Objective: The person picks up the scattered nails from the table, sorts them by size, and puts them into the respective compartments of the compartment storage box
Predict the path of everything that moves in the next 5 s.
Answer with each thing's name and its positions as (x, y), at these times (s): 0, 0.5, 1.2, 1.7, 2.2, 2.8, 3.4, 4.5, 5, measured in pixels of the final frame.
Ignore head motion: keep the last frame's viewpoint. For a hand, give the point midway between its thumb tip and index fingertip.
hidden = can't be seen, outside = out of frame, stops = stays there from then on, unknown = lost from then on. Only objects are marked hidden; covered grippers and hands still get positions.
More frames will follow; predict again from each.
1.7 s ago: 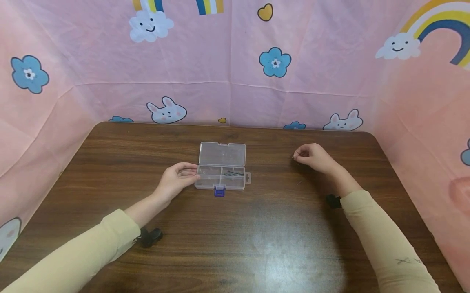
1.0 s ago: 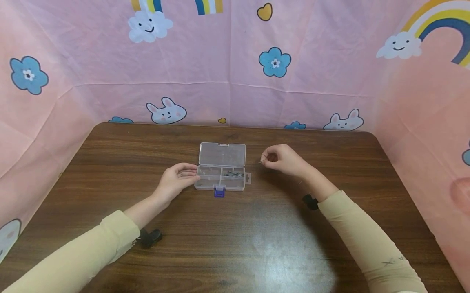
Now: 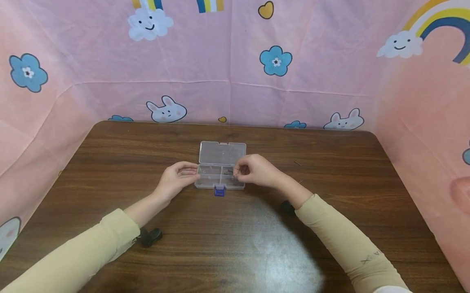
right hand: (230, 176) (229, 177) (246, 168) (265, 159) (277, 155) (287, 156) (289, 160) (291, 162) (284, 158)

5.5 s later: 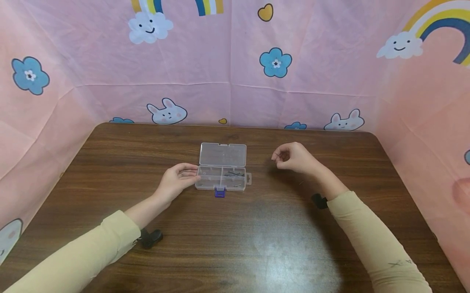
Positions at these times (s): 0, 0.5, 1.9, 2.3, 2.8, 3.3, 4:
small metal nail: (275, 162) (253, 169) (233, 180) (233, 185) stops
right hand: (268, 161) (248, 169) (227, 179) (235, 175) (255, 172) (272, 173) (288, 177)

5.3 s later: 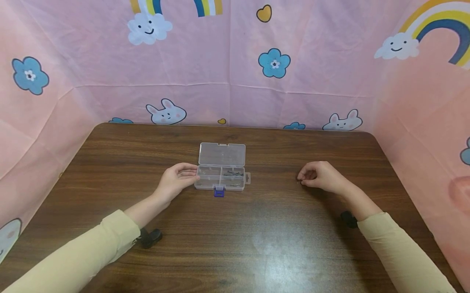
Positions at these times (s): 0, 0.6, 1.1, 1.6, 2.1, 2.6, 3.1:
small metal nail: (301, 181) (301, 180) (287, 173) (267, 170) (250, 171) (237, 174) (233, 179)
right hand: (293, 181) (294, 181) (280, 174) (261, 172) (244, 171) (231, 175) (227, 178)

